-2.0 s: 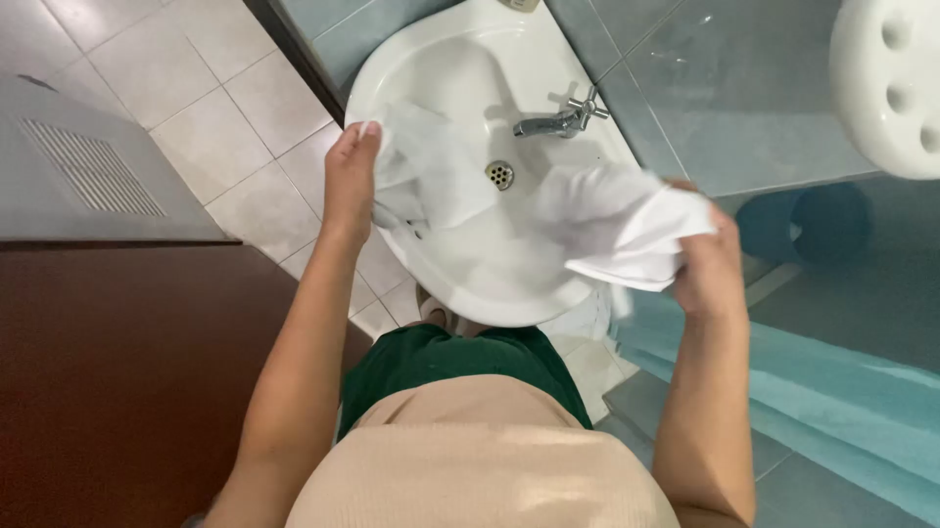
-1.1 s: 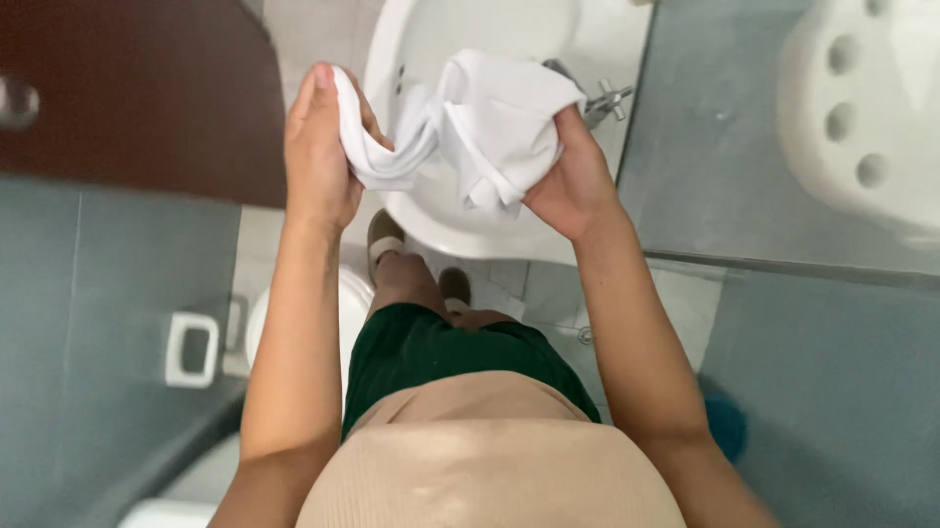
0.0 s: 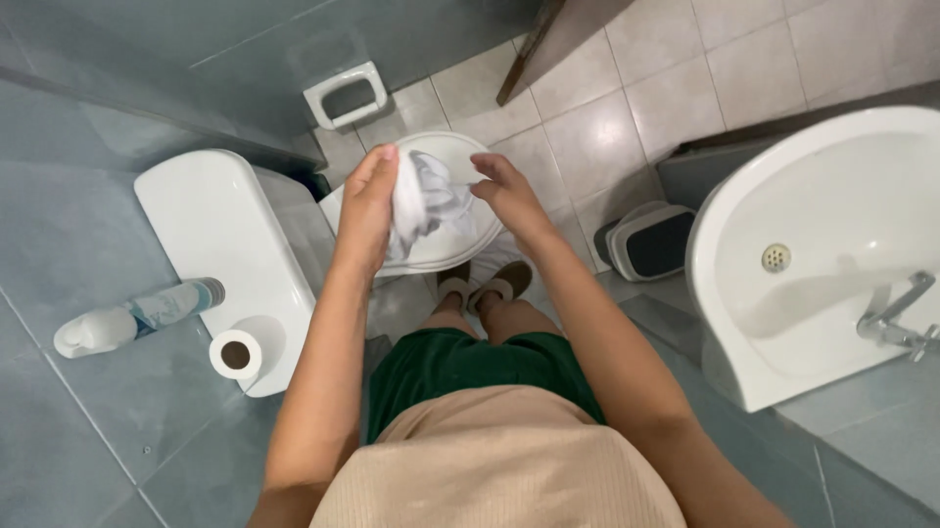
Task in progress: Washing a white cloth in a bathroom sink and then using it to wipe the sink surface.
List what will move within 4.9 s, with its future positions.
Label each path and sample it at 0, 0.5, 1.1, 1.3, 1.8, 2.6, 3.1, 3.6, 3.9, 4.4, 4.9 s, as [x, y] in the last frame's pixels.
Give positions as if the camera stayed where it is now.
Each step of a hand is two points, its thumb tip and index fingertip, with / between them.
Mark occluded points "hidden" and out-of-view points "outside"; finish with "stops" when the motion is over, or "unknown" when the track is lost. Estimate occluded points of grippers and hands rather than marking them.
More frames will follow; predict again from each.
white cloth: [407, 202] [623, 225] [870, 305] [845, 313] [818, 309] [912, 260] [875, 249] [867, 230] [860, 256] [810, 264] [816, 304]
clear pump soap bottle: outside outside outside outside outside outside outside [921, 367] [850, 355] [869, 334] [913, 361]
left hand: [393, 149]/[414, 152] [659, 196]/[642, 182] [733, 279]/[753, 270] [759, 246]/[829, 226] [864, 245]/[834, 255] [931, 250]/[922, 261] [896, 221]/[896, 240] [885, 204]/[886, 224] [872, 233]/[873, 252] [811, 264]/[780, 279] [849, 291]/[838, 311]
right hand: [472, 186]/[469, 158] [625, 240]/[612, 238] outside outside [933, 341]/[912, 344] outside outside [937, 325]/outside [871, 302]/[936, 293] [900, 295]/outside outside

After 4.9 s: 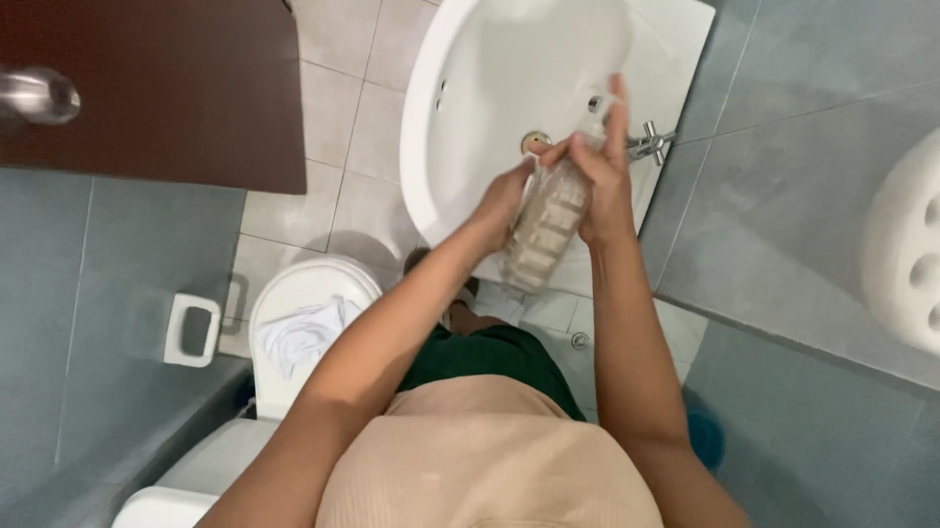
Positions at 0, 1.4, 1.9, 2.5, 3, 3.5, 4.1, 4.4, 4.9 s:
white cloth: [527, 183] [502, 168] [429, 191] [191, 408] [223, 468] [224, 431] [212, 395] [259, 352] [453, 225]
clear pump soap bottle: [549, 220] [548, 242] [501, 233] [234, 358] [240, 326] [251, 322] [278, 310] stops
left hand: [528, 159]/[550, 169] [476, 142]/[508, 149] [394, 166]/[435, 160] [150, 431]/[178, 386] [196, 490]/[216, 458] [200, 449]/[215, 421] [180, 411]/[206, 385] [201, 341]/[247, 327] [444, 193]/[458, 183]
right hand: [573, 134]/[612, 78] [543, 182]/[557, 154] [489, 192]/[533, 134] [155, 395]/[85, 375] [208, 348]/[193, 338] [222, 327]/[195, 337] [207, 334]/[208, 305] [260, 324]/[264, 316] [536, 152]/[553, 131]

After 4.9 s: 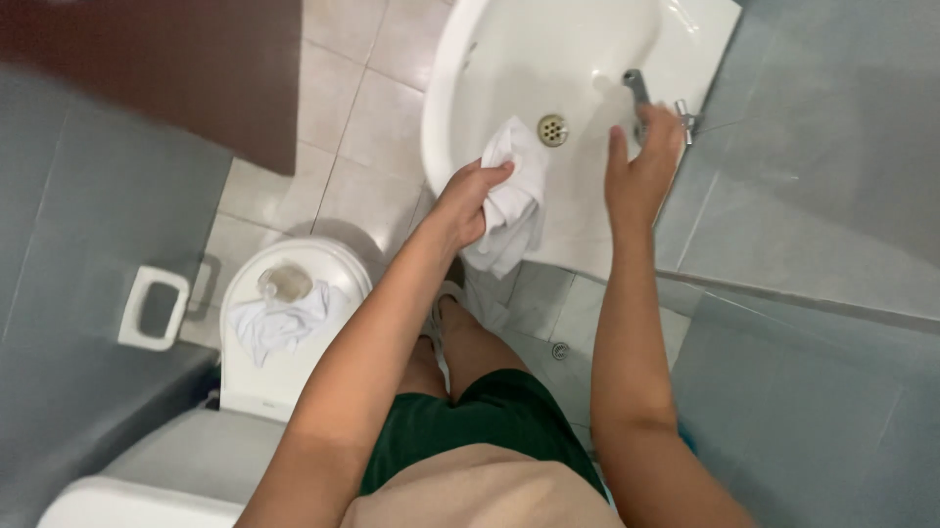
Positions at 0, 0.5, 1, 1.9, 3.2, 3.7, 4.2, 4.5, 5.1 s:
white cloth: [510, 198] [579, 121] [588, 120] [564, 171] [532, 197] [523, 109] [529, 125] [557, 128] [556, 65]
chrome cross tap handle: [684, 122] [675, 135] [690, 131] [685, 114] [685, 114] [685, 114] [664, 110] [668, 110] [684, 119]
left hand: [509, 162]/[519, 155] [579, 116]/[584, 94] [584, 117]/[592, 101] [545, 163]/[564, 150] [452, 153]/[463, 117] [539, 95]/[523, 56] [552, 99]/[541, 95] [580, 75]/[576, 68] [582, 16]/[566, 20]
right hand: [618, 128]/[642, 107] [668, 120]/[657, 105] [674, 131]/[664, 105] [601, 149]/[597, 135] [569, 199]/[561, 187] [659, 79]/[693, 55] [653, 116]/[633, 79] [653, 117]/[634, 88] [580, 104]/[565, 106]

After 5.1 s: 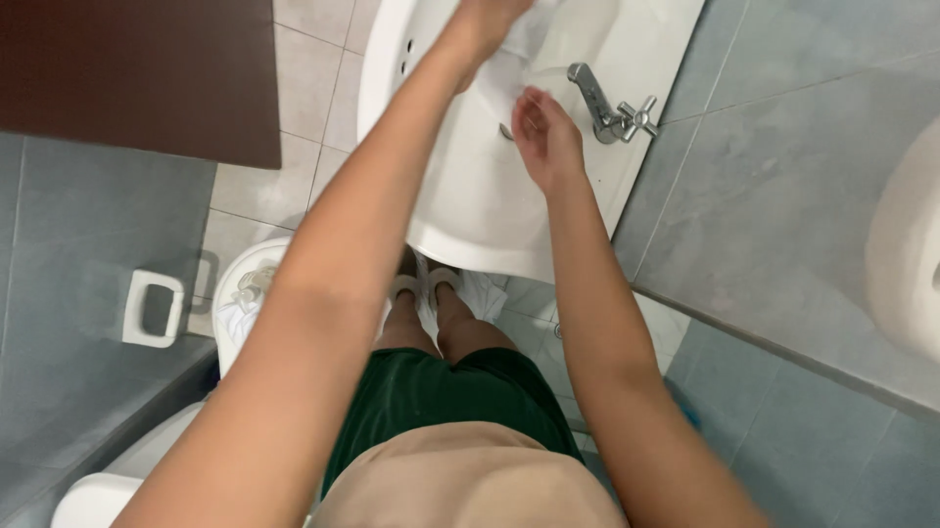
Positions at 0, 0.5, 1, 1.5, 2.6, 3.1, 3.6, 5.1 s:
white cloth: [514, 51] [459, 47] [447, 60] [458, 97] [475, 70] [535, 120] [559, 101] [450, 210]
chrome cross tap handle: [639, 119] [639, 119] [639, 119] [639, 119] [639, 119] [639, 119] [650, 99] [602, 115]
left hand: outside outside [457, 17]/[455, 6] [467, 38]/[473, 60] [469, 52]/[479, 51] [530, 87]/[530, 81] [556, 48]/[583, 30] [341, 199]/[346, 133]
right hand: [545, 92]/[530, 94] [496, 141]/[488, 140] [568, 49]/[562, 55] [561, 56]/[549, 38] [529, 52]/[506, 51] [557, 86]/[581, 48] [640, 101]/[648, 72] [418, 242]/[413, 222]

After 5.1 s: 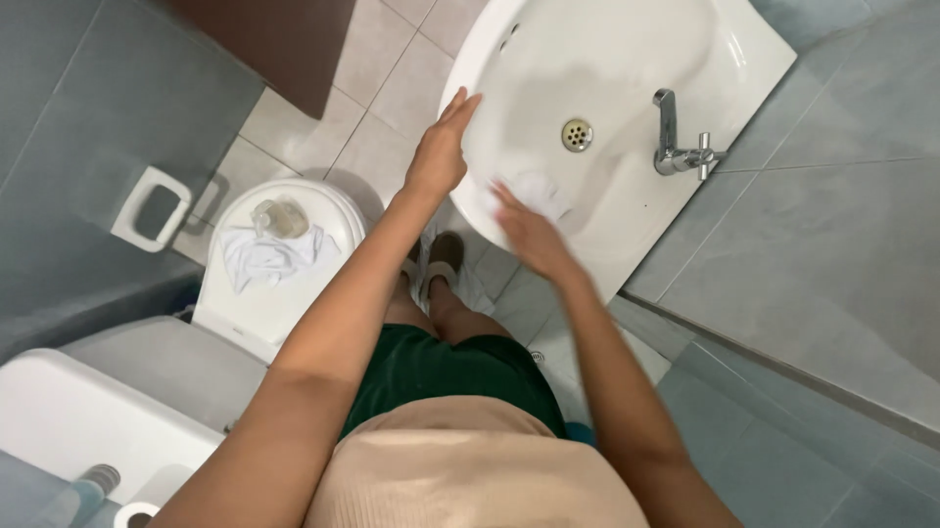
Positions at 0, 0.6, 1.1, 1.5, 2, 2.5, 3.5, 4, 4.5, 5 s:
white cloth: [535, 197] [526, 186] [508, 147] [520, 100] [510, 80] [494, 86] [480, 110] [559, 18] [499, 64] outside
left hand: [444, 155]/[474, 97] [441, 148]/[440, 79] [445, 157]/[438, 82] [449, 153]/[453, 94] [497, 159]/[456, 92] [496, 164]/[444, 93] [435, 106]/[386, 61] [443, 103]/[410, 59] [443, 94]/[421, 55] [420, 114]/[398, 75]
right hand: [499, 215]/[492, 199] [501, 201]/[507, 203] [473, 132]/[488, 117] [490, 101]/[500, 79] [483, 66]/[505, 44] [465, 72]/[481, 28] [458, 139]/[458, 116] outside [463, 52]/[470, 26] outside

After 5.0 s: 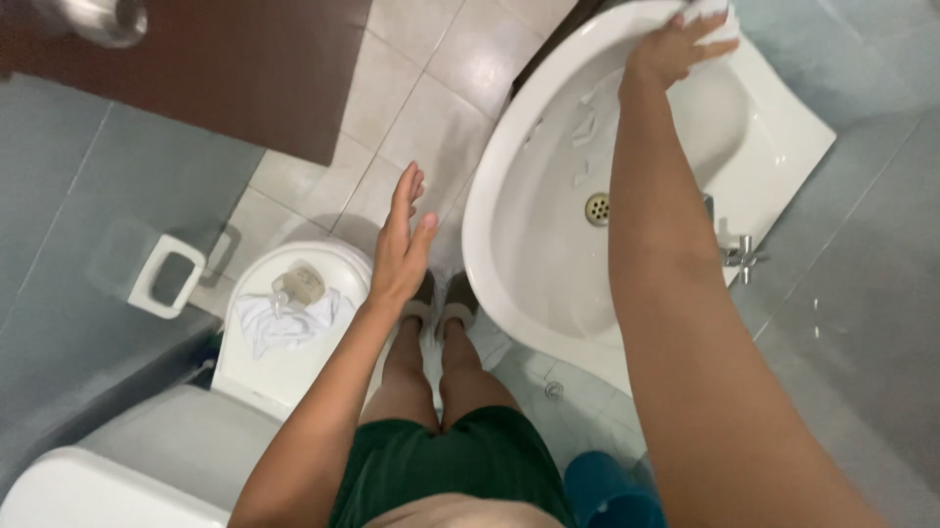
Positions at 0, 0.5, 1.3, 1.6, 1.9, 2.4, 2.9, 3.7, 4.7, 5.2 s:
white cloth: [708, 23] [493, 246] [720, 83] [704, 149] [614, 157] [640, 83] [537, 164] [508, 243] [573, 190] [532, 268]
left hand: [431, 213]/[407, 166] [432, 198]/[426, 157] [441, 213]/[430, 173] [441, 217]/[426, 179] [445, 217]/[431, 179] [446, 225]/[432, 181] [501, 208]/[494, 160] [497, 205]/[496, 165] [474, 210]/[472, 171] [499, 215]/[502, 183]
right hand: [687, 18]/[727, 10] [476, 274]/[461, 261] [701, 112]/[728, 69] [663, 168]/[687, 142] [599, 195]/[612, 186] [619, 96]/[664, 97] [526, 179]/[543, 161] [518, 253]/[515, 225] [579, 201]/[596, 179] [550, 287]/[522, 249]

